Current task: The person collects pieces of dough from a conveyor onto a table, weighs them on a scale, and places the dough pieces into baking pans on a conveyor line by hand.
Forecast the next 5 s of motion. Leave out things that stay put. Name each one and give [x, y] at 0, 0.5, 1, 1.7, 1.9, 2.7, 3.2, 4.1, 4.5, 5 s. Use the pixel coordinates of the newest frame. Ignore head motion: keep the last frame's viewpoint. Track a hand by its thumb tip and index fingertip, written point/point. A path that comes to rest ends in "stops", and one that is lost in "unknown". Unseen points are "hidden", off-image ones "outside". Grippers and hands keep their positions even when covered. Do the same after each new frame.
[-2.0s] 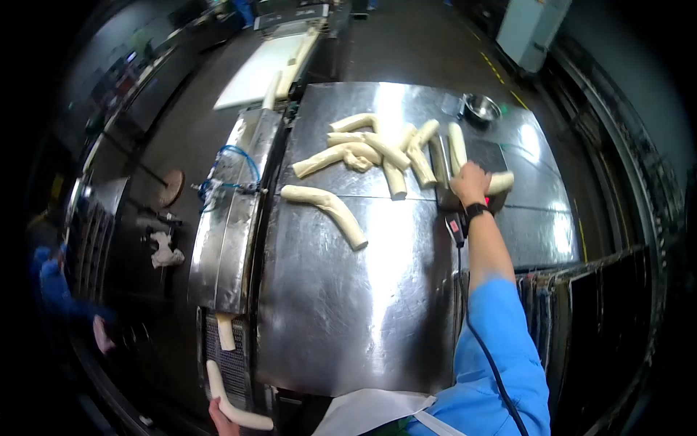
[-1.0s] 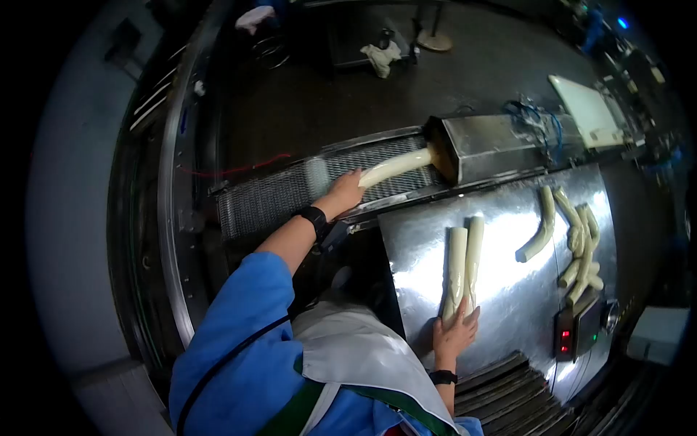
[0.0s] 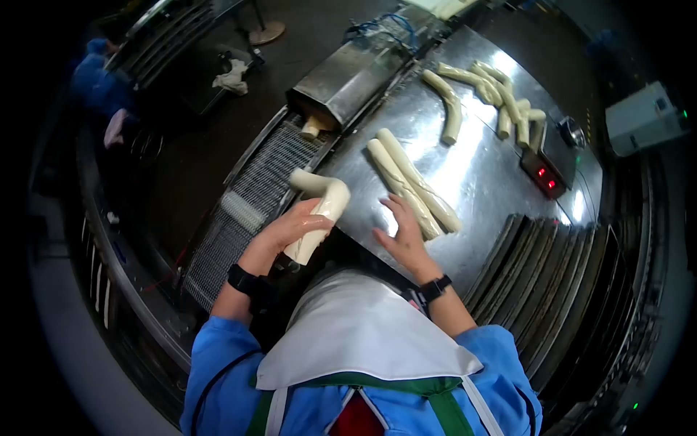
pale dough log: [403, 190] [403, 190] [403, 190] [403, 190] [403, 190] [403, 190] [406, 174] [524, 110] [556, 149] [559, 142]
pale dough log: [327, 207] [396, 198] [401, 209] [397, 185] [409, 186] stops
pale dough log: [311, 128] [311, 128] [311, 128] [300, 147] [313, 173] [401, 199] stops
pale dough log: hidden hidden hidden hidden hidden [321, 123] [321, 123] [294, 138] [284, 153] [262, 187]
left hand: [331, 224]/[336, 212] [321, 166]/[332, 165] [269, 170]/[261, 158] [281, 187]/[270, 167] [299, 188]/[306, 179] [319, 182]/[333, 184] [286, 218]/[297, 212] [266, 179]/[258, 162] [258, 196]/[249, 176] [250, 210]/[238, 203]
right hand: [379, 228]/[385, 202] [413, 228]/[418, 212] [442, 246]/[448, 244] [431, 218]/[433, 211] [409, 227]/[412, 215] [447, 237]/[455, 234] [434, 192]/[436, 185] [538, 122]/[534, 114] [545, 147]/[553, 150] [547, 129]/[569, 135]

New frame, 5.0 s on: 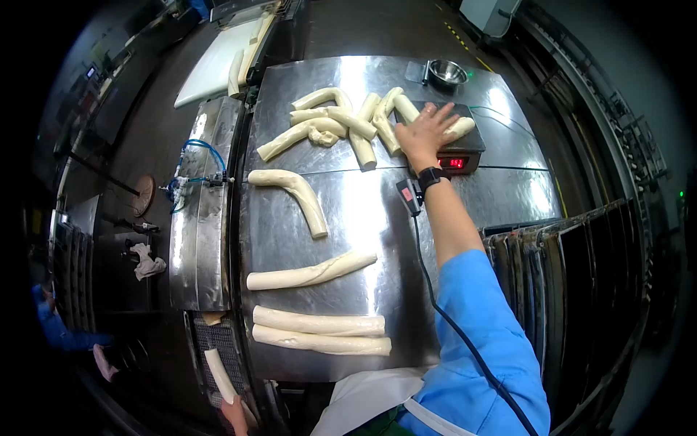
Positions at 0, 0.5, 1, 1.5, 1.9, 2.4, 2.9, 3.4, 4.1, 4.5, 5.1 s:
long twisted dough log: [313, 275] [313, 275] [313, 275] [313, 275] [302, 278] [312, 297] [310, 378] outside outside stops
pale dough log: [430, 126] [415, 135] [335, 95] hidden hidden hidden hidden hidden hidden hidden hidden
pale dough log: [318, 323] [318, 323] [318, 323] [318, 323] [304, 306] [308, 318] [300, 390] outside outside stops
pale dough log: [321, 343] [321, 343] [321, 343] [321, 343] [306, 321] [310, 329] [300, 387] outside outside stops
pale dough log: [225, 387] [229, 416] [263, 370] [305, 336] [284, 336] [284, 336] [294, 395] outside outside outside outside
pale dough log: hidden [217, 345] [217, 345] [217, 345] [221, 357] [282, 335] [293, 383] outside outside outside outside
curved dough log: [298, 191] [298, 191] [298, 191] [296, 165] [304, 165] stops
long twisted dough log: hidden hidden hidden hidden hidden hidden [220, 293] [220, 293] [220, 293] [218, 319] [249, 280]
left hand: [237, 398]/[226, 397] [226, 421]/[229, 413] [263, 368]/[267, 364] [317, 336]/[311, 327] [231, 386]/[214, 381] [287, 352]/[275, 344] [302, 413]/[300, 401] outside outside outside outside
right hand: [405, 126]/[436, 105] [413, 144]/[416, 135] [307, 176]/[298, 154] [306, 214]/[297, 198] [312, 330]/[294, 280] [326, 332]/[325, 302] [322, 385]/[313, 367] outside outside [252, 402]/[231, 401] [257, 316]/[257, 308]

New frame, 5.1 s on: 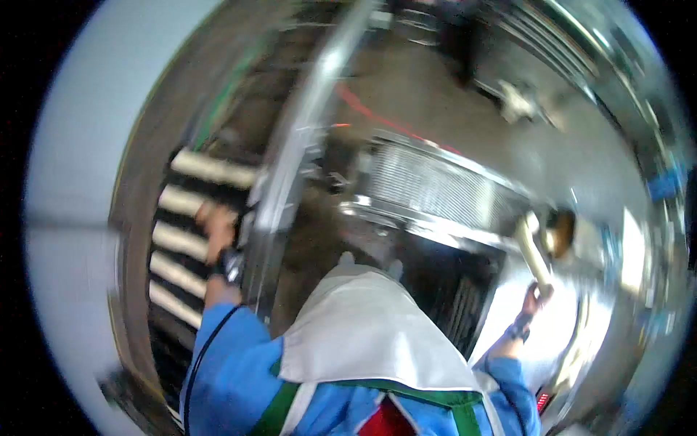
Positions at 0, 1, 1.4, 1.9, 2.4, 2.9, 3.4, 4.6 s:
long twisted dough log: [533, 253] [538, 324] stops
pale dough log: hidden [548, 237] [533, 226] [539, 246] [529, 272] [529, 284] [531, 328] [535, 318]
pale dough log: hidden hidden hidden hidden [600, 281] [600, 281] [600, 281] [541, 258]
left hand: [221, 203]/[215, 198] [392, 231]/[402, 214] [340, 250]/[346, 238] [339, 227]/[340, 219] [343, 209]/[342, 211] [359, 225]/[355, 229] [431, 212]/[434, 212] [526, 269]/[522, 255]
right hand: [550, 287]/[547, 283] [529, 306]/[536, 300] [507, 226]/[513, 216] [528, 269]/[532, 267] [525, 301]/[535, 303] [533, 299]/[522, 302] [523, 342]/[539, 352] [525, 326]/[538, 321]

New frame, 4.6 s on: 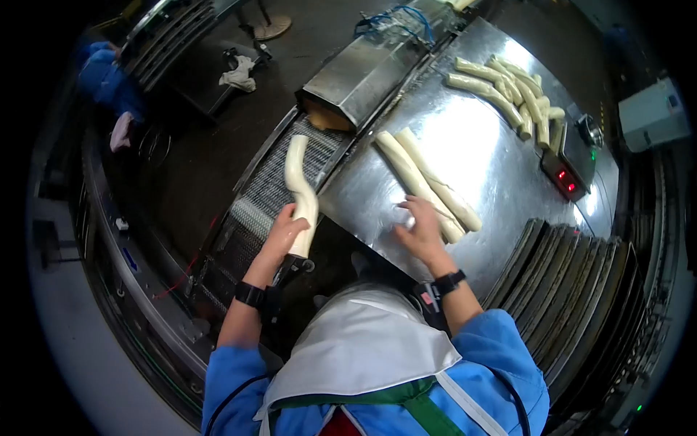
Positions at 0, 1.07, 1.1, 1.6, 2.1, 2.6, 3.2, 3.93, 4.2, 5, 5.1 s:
pale dough log: [303, 196] [411, 194] stops
pale dough log: hidden [299, 150] [299, 150] [294, 153] [312, 168] [438, 142] [577, 148] [576, 139] [569, 137] [398, 204] [398, 204]
pale dough log: hidden hidden hidden hidden hidden hidden [392, 108] [392, 108] [392, 108] [278, 178] [274, 182]
left hand: [307, 223]/[304, 208] [276, 206]/[282, 200] [273, 206]/[279, 200] [279, 188]/[271, 174] [308, 199]/[298, 185] [324, 141]/[324, 121] [263, 199]/[264, 195] [265, 181]/[262, 176] [273, 168]/[268, 164] [267, 215]/[254, 197] [263, 226]/[248, 212]
right hand: [401, 225]/[402, 206] [427, 215]/[458, 175] [421, 214]/[453, 172] [423, 222]/[455, 186] [392, 213]/[394, 181] [454, 160]/[451, 145] [568, 152]/[578, 152] [560, 124]/[585, 128] [557, 141]/[572, 140] [420, 226]/[447, 180] [416, 222]/[442, 179]

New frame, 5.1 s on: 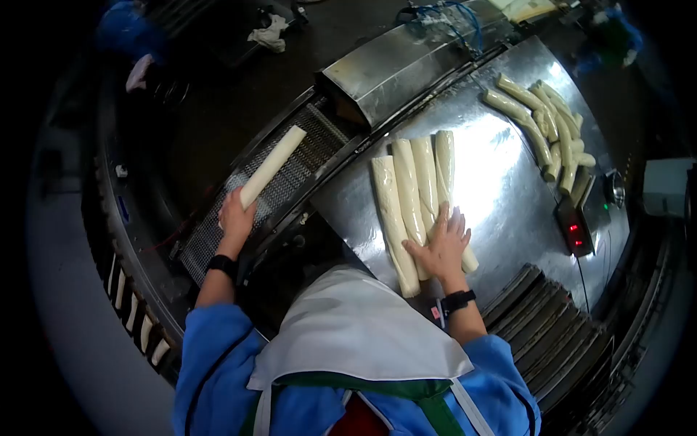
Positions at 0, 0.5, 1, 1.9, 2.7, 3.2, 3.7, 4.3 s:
pale dough log: [267, 172] [318, 205] [373, 239] [600, 216] [607, 214] [597, 209] [568, 124] [568, 124]
pale dough log: hidden [316, 136] [316, 136] [292, 135] [253, 174] [239, 172] [376, 198] [374, 210]
left hand: [254, 206]/[242, 188] [331, 215]/[330, 205] [365, 217]/[371, 223] [288, 161]/[281, 140] [266, 179]/[264, 176] [241, 167]/[242, 166] [351, 226]/[373, 195] [277, 182]/[272, 159]
right hand: [407, 242]/[447, 205] [398, 234]/[410, 202] [378, 267]/[378, 246] [591, 203]/[598, 217] [596, 172]/[615, 184] [595, 194]/[597, 201] [410, 191]/[406, 143] [370, 259]/[387, 234]

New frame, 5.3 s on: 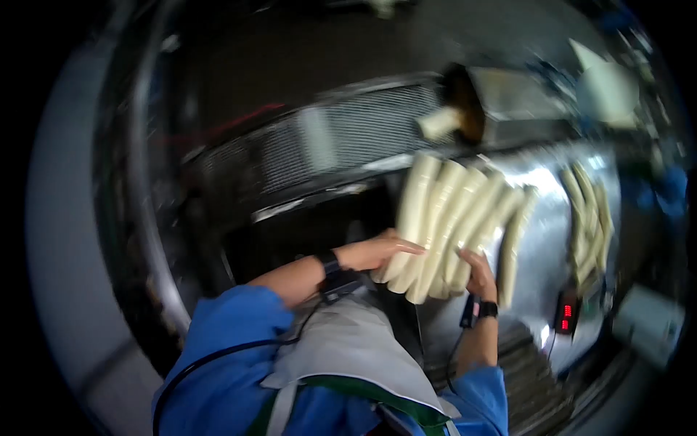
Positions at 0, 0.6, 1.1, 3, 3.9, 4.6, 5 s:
pale dough log: [486, 238] [148, 373] [144, 396] stops
pale dough log: [466, 232] [161, 388] [152, 404] stops
pale dough log: [444, 234] [172, 384] [202, 389] [149, 362] [163, 413] stops
pale dough log: [428, 227] [207, 365] [218, 412] [218, 412] [213, 395] [222, 412] hidden
pale dough log: [409, 216] [165, 407] [219, 434] [178, 430] [178, 430] [178, 430] hidden
pale dough log: [438, 123] [438, 123] [438, 123] [370, 95] hidden hidden hidden
left hand: [422, 251]/[429, 245] [200, 432]/[187, 404] [237, 429]/[232, 427] [153, 329]/[144, 331] [214, 394]/[214, 394] [242, 408]/[234, 407] [249, 421]/[243, 415]
right hand: [462, 254]/[461, 241] [204, 385]/[194, 369] [179, 340]/[175, 333] [320, 136]/[319, 119] [331, 162]/[337, 165] [295, 147]/[293, 127] [286, 188]/[275, 152]

